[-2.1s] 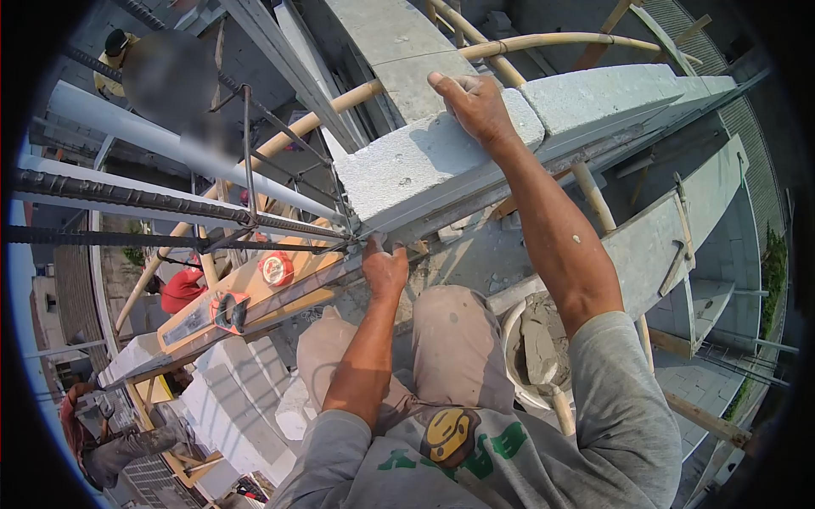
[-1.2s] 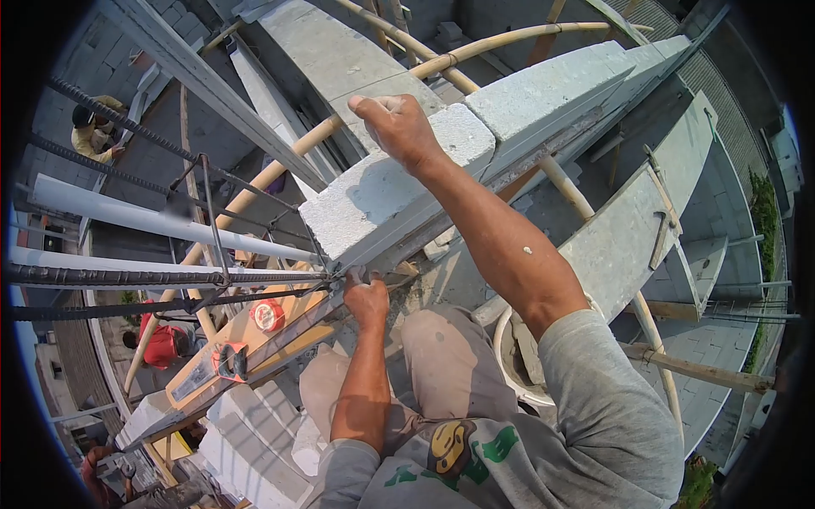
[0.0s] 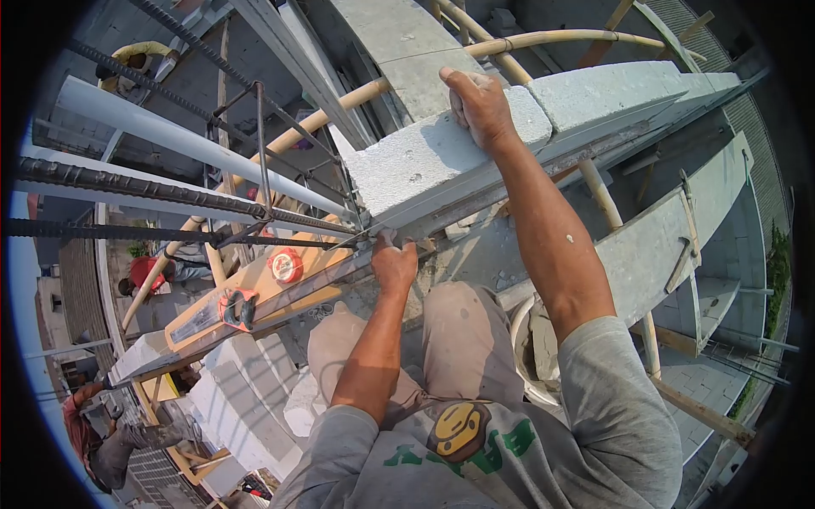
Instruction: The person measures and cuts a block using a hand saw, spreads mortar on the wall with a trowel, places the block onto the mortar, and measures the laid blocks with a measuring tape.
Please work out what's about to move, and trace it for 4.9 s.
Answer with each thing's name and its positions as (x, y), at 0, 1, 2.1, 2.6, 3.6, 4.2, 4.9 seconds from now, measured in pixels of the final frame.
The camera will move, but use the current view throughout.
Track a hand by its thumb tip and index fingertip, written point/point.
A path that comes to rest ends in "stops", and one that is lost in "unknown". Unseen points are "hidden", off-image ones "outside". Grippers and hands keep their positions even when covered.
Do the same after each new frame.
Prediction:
white mortar bucket: (537, 350) (537, 350) (537, 350) (541, 348) (559, 343) (593, 363) (648, 413)
left hand: (407, 239)/(391, 229) (414, 245)/(392, 231) (475, 382)/(464, 366) (428, 375)/(420, 370) (463, 395)/(446, 394) (444, 397)/(426, 388) (589, 261)/(561, 265)
right hand: (444, 71)/(455, 98) (445, 71)/(457, 100) (592, 388)/(602, 389) (610, 374)/(610, 383) (601, 354)/(595, 370) (627, 382)/(619, 390) (685, 435)/(678, 446)

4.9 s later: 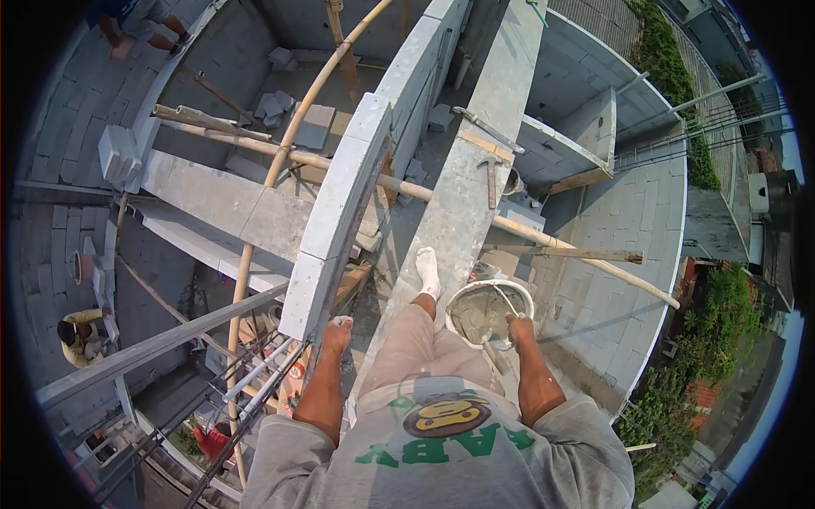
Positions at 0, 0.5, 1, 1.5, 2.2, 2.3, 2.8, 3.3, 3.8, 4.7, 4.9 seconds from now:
white mortar bucket: (489, 313) (505, 294) (522, 256) (526, 210) (517, 110) (515, 103) (509, 94) stops
left hand: (350, 322)/(350, 323) (348, 242)/(347, 247) (345, 223)/(342, 230) (360, 191)/(358, 199) (383, 181)/(384, 190) (384, 183)/(383, 193) (430, 185)/(433, 196) (428, 162)/(430, 172) (403, 174)/(406, 180) (368, 244)/(376, 251) (391, 294)/(396, 301)
right hand: (508, 319)/(510, 326) (536, 289)/(535, 299) (560, 248)/(557, 256) (552, 186)/(555, 197) (533, 86)/(538, 94) (527, 82)/(532, 89) (511, 76)/(519, 77) (504, 140)/(508, 144) (487, 79)/(495, 82) (365, 105)/(368, 104) (477, 139)/(476, 135)

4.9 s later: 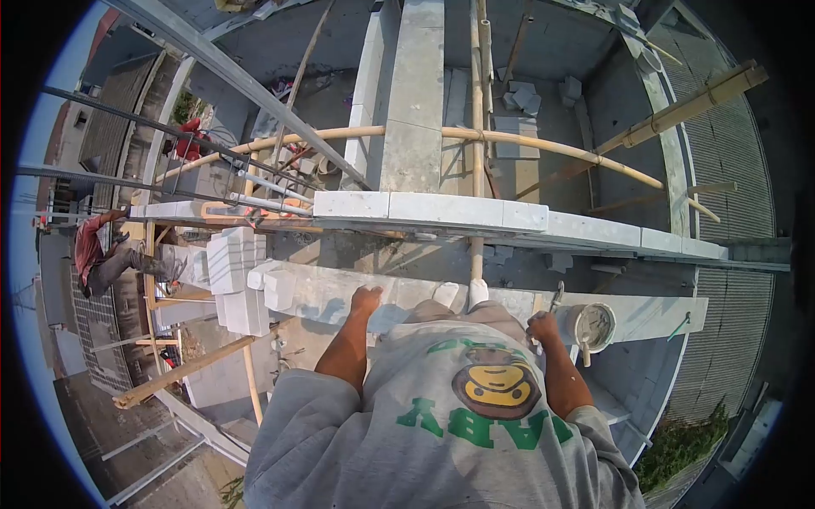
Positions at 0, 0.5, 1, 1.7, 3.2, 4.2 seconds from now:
left hand: (378, 286)/(373, 291) (424, 292)/(417, 294) (435, 333)/(428, 317) (378, 345)/(374, 337) (294, 281)/(297, 286) (295, 214)/(285, 204)
right hand: (528, 323)/(532, 321) (569, 294)/(565, 294) (496, 359)/(498, 351) (439, 331)/(441, 329) (377, 309)/(386, 303) (380, 267)/(388, 260)

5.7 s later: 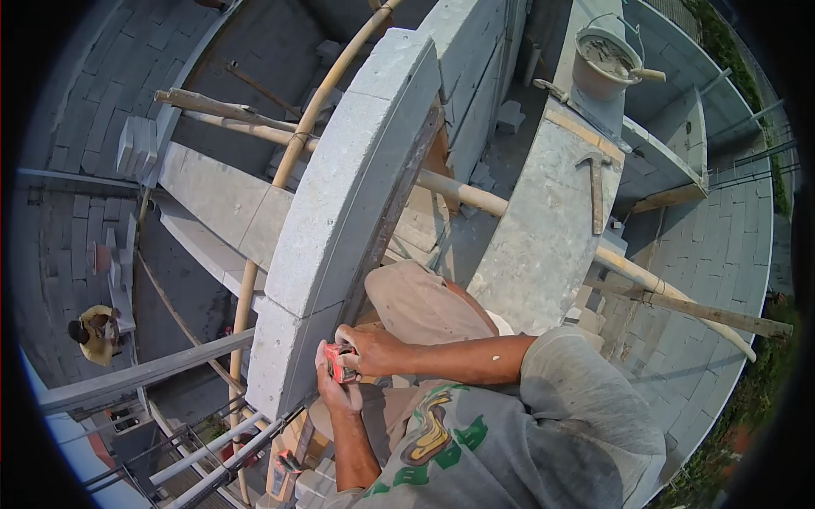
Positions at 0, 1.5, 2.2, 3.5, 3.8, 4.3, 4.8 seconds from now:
red measuring tape: (337, 361) (329, 402) (315, 382) (319, 394) (318, 394) (321, 394) (313, 391)
left hand: (318, 359)/(327, 341) (329, 403)/(322, 407) (323, 387)/(321, 391) (323, 384)/(319, 394) (321, 384)/(314, 395) (323, 383)/(313, 398) (322, 383)/(321, 395)
right hand: (340, 359)/(348, 343) (436, 106)/(436, 112) (432, 104)/(438, 107) (444, 107)/(450, 95) stops

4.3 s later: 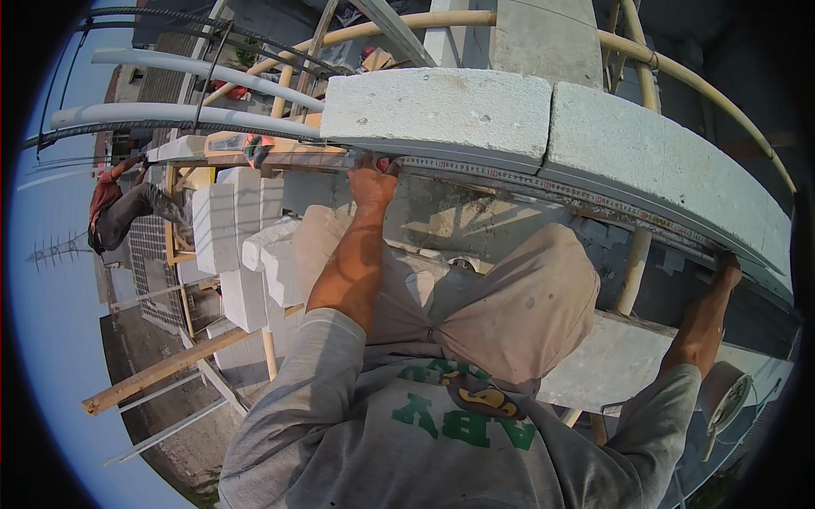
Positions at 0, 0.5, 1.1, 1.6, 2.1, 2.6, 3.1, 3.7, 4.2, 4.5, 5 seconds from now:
red measuring tape: (379, 165) (388, 163) (382, 165) (378, 162) (396, 167) (411, 178) (402, 175) (407, 175) (402, 172) (397, 169) (389, 167)
left hand: (399, 165)/(369, 157) (394, 160)/(376, 163) (387, 162)/(367, 159) (386, 160)/(367, 156) stops

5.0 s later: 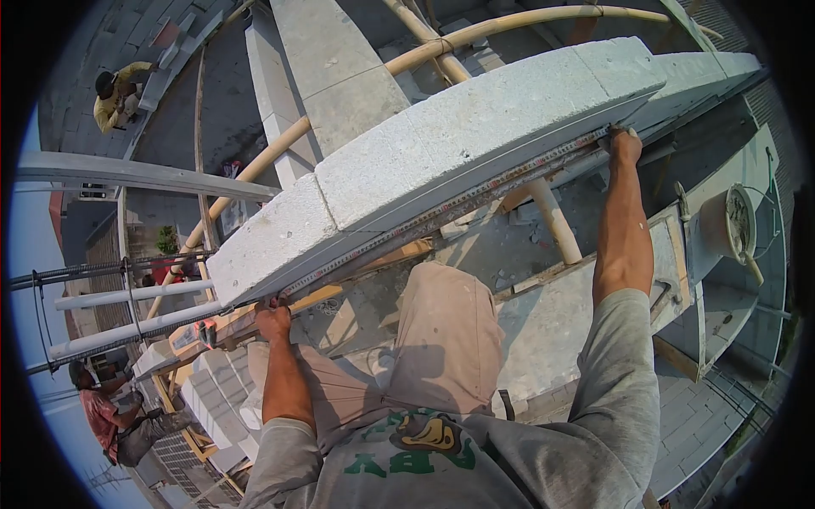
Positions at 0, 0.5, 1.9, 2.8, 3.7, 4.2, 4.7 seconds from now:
red measuring tape: (273, 303) (261, 308) (236, 322) (235, 327) (231, 332) (228, 333) (253, 348)
left hand: (283, 296)/(272, 299) (275, 299)/(269, 308) (253, 305)/(245, 309) (245, 303)/(233, 312) (243, 304)/(232, 312) (244, 305)/(234, 314) (264, 337)/(257, 329)
right hand: (613, 123)/(614, 121) (620, 122)/(618, 118) (651, 97)/(648, 95) (649, 97)/(646, 95) (649, 95)/(646, 95) (648, 95)/(645, 95) (595, 170)/(593, 169)

